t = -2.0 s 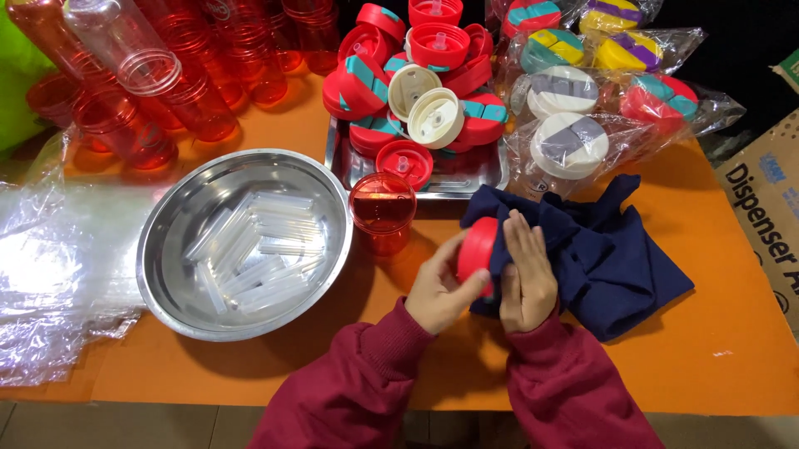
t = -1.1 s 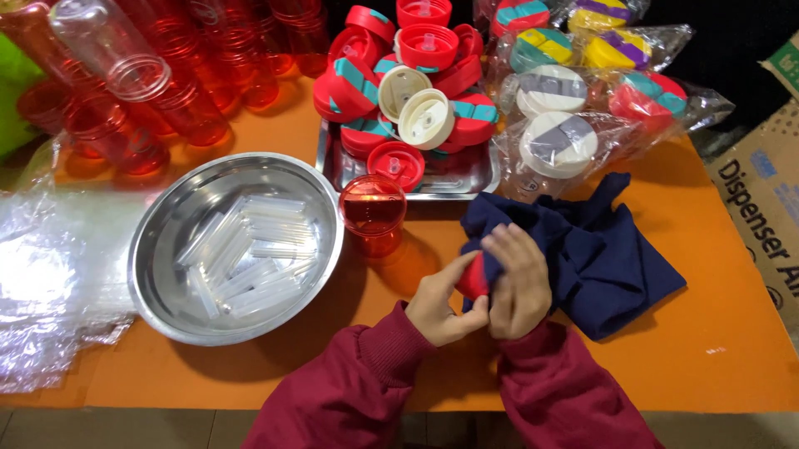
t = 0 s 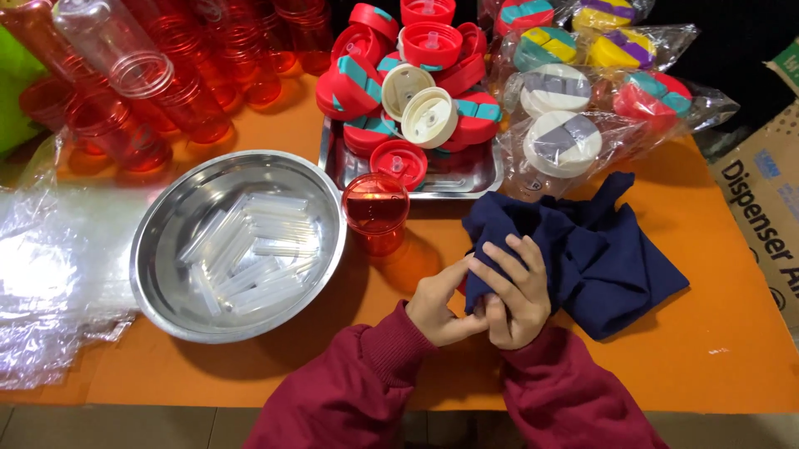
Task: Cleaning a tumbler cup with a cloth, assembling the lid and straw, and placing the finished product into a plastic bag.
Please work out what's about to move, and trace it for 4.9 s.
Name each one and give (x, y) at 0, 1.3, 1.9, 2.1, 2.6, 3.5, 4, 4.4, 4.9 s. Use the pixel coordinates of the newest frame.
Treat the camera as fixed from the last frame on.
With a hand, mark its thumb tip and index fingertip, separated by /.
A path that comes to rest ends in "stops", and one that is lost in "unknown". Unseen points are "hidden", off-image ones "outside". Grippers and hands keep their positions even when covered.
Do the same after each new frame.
red lid with teal flip tabs: hidden (474, 274) (493, 267) (494, 263) (495, 256) (481, 273) (488, 262) (493, 255) (475, 239)
left hand: (491, 303)/(491, 256) (463, 273)/(477, 243) (475, 274)/(488, 249) (470, 273)/(483, 254) (468, 273)/(480, 247) (474, 277)/(485, 258) (479, 282)/(495, 268) (459, 267)/(474, 248) (428, 236)/(448, 224)
right hand: (494, 288)/(475, 264) (449, 289)/(472, 246) (536, 269)/(507, 223) (475, 298)/(454, 262) (541, 241)/(506, 225) (513, 310)/(480, 241) (476, 343)/(462, 272) (542, 286)/(525, 223) (457, 333)/(525, 252)

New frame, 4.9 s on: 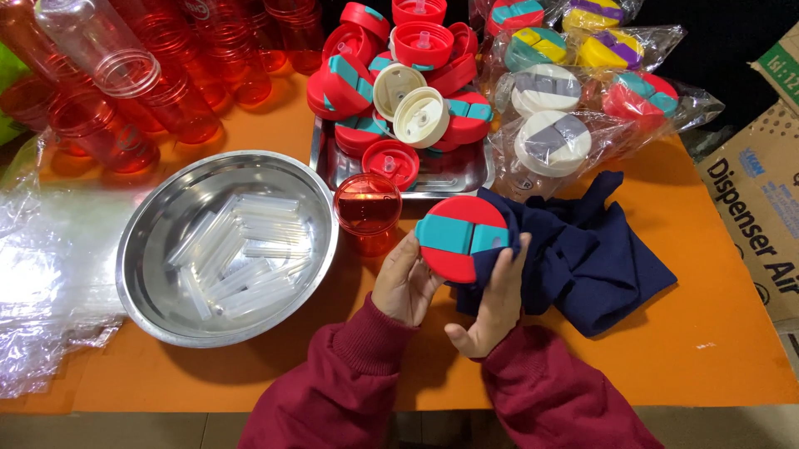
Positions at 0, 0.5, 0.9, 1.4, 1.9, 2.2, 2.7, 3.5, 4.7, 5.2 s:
red lid with teal flip tabs: (463, 238) (468, 249) (462, 250) (473, 266) (484, 263) (472, 266) (437, 239) (450, 249) (440, 242) (442, 242)
left hand: (416, 236)/(437, 223) (437, 241)/(449, 238) (447, 251)/(457, 237) (463, 266)/(463, 247) (446, 248)/(434, 227) (463, 258)/(460, 236) (419, 233)/(420, 223) (440, 248)/(434, 234) (425, 237)/(419, 224) (436, 238)/(419, 217)
right hand: (446, 332)/(512, 250) (479, 297)/(469, 226) (436, 335)/(472, 242) (436, 299)/(490, 225) (508, 243)/(497, 241) (496, 248)/(498, 241) (472, 276)/(468, 263) (463, 278)/(454, 269) (434, 311)/(440, 266) (456, 276)/(454, 264)

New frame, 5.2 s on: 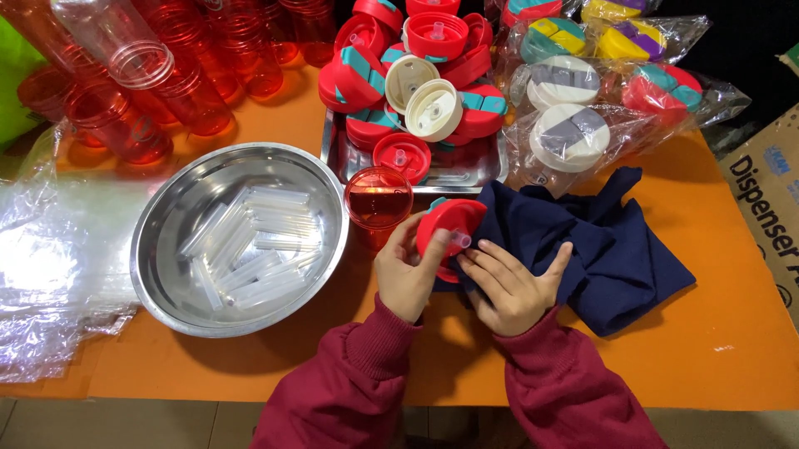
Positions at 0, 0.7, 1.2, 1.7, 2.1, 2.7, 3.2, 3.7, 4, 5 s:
red lid with teal flip tabs: (451, 237) (476, 229) (470, 230) (462, 227) (467, 230) (468, 230) (470, 229) (472, 232) (468, 235) (461, 238)
left hand: (445, 232)/(429, 211) (457, 235)/(464, 218) (441, 239)/(454, 227) (433, 236)/(443, 221) (443, 238)/(453, 225) (436, 235)/(448, 221) (442, 235)/(453, 218) (442, 239)/(454, 221) (431, 231)/(450, 242) (429, 239)/(448, 229)
right hand: (465, 271)/(463, 259) (470, 270)/(468, 261) (469, 270)/(472, 257) (447, 294)/(461, 259) (447, 304)/(455, 262) (454, 302)/(459, 265) (444, 301)/(445, 258) (449, 295)/(450, 258) (469, 280)/(465, 261) (451, 308)/(453, 271)

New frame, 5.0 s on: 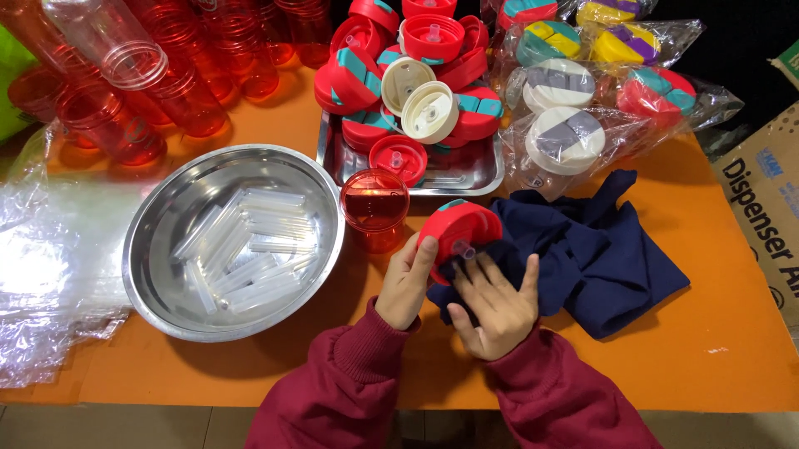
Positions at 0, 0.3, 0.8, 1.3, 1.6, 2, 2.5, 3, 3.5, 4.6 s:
red lid with teal flip tabs: (458, 238) (455, 239) (460, 240) (462, 232) (460, 241) (468, 244) (465, 244) (461, 243) (462, 243) (478, 235)
left hand: (426, 240)/(445, 229) (418, 241)/(439, 239) (422, 239)/(444, 250) (438, 254)/(445, 223) (431, 238)/(445, 223) (433, 246)/(446, 205) (434, 242)/(450, 205) (434, 240)/(446, 206) (436, 240)/(447, 205) (458, 257)/(446, 203)
right hand: (448, 309)/(450, 271) (461, 289)/(465, 268) (455, 283)/(457, 277) (464, 278)/(454, 271) (472, 275)/(468, 268) (459, 282)/(463, 272) (465, 288)/(461, 268) (463, 279)/(463, 265) (462, 277)/(465, 268) (454, 276)/(460, 266)

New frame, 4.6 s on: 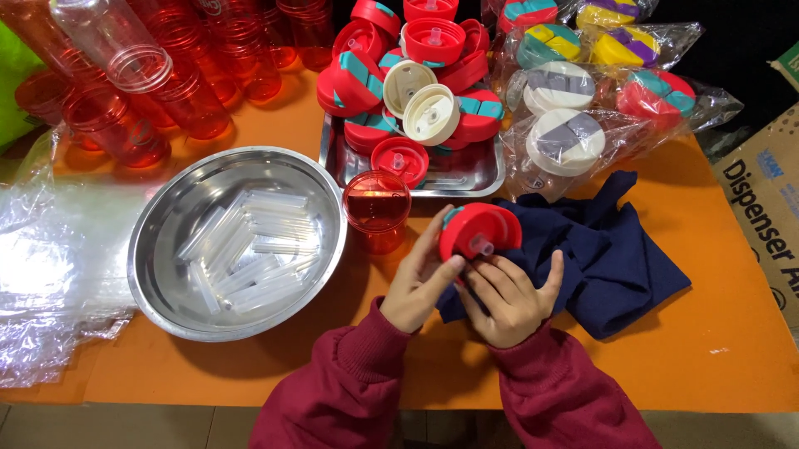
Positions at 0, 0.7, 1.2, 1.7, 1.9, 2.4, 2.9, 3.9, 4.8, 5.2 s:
red lid with teal flip tabs: (479, 237) (469, 239) (460, 236) (463, 239) (457, 249) (480, 251) (464, 238) (479, 243) (467, 243) (462, 241)
left hand: (459, 258)/(448, 205) (443, 245)/(436, 199) (433, 237)/(426, 197) (444, 248)/(428, 201) (438, 241)/(433, 208) (486, 286)/(472, 217) (439, 254)/(435, 211) (457, 254)/(453, 210) (442, 249)/(446, 215) (445, 240)/(444, 208)
right hand: (456, 277)/(462, 267) (468, 279)/(479, 250) (472, 270)/(472, 253) (460, 281)/(462, 264) (452, 292)/(479, 254) (470, 280)/(473, 283) (461, 275)/(469, 255) (462, 279)/(466, 272) (476, 277)/(479, 271) (637, 226)/(610, 213)

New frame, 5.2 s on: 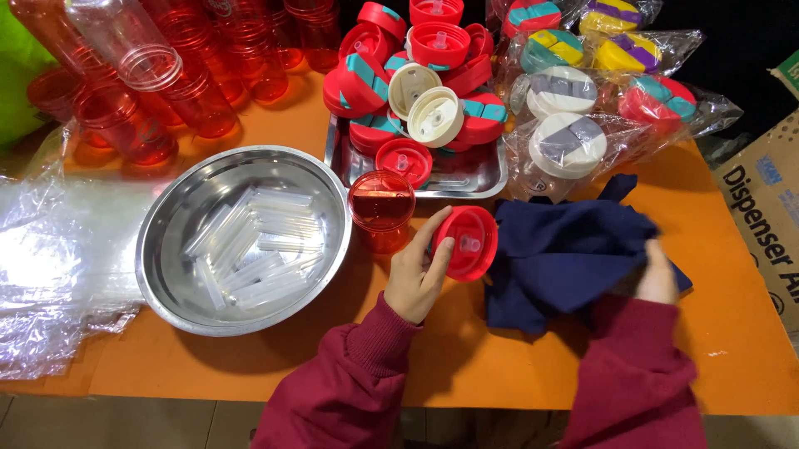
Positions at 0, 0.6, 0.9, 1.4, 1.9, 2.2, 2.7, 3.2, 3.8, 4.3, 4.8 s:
red lid with teal flip tabs: (464, 243) (456, 239) (449, 233) (438, 237) stops
short translucent straw: hidden hidden hidden hidden hidden hidden (409, 235) (488, 239) (522, 229) (469, 252) (497, 238)
left hand: (448, 242)/(448, 211) (461, 252)/(430, 215) (450, 255)/(464, 229) (467, 270)/(471, 254) (303, 255)/(303, 232) (305, 278)/(305, 265) (415, 238)/(405, 227) (484, 249)/(471, 246) (476, 262)/(477, 252) (471, 249)/(470, 240) (478, 258)/(468, 252)
right hand: (639, 230)/(611, 217) (517, 240)/(505, 216) (507, 243)/(502, 233) (507, 245)/(502, 235) (558, 212)/(557, 213) (566, 211)/(557, 201) (569, 213)/(563, 202) (541, 226)/(519, 230) (515, 235)/(504, 233) (467, 264)/(460, 253) (547, 224)/(539, 221)

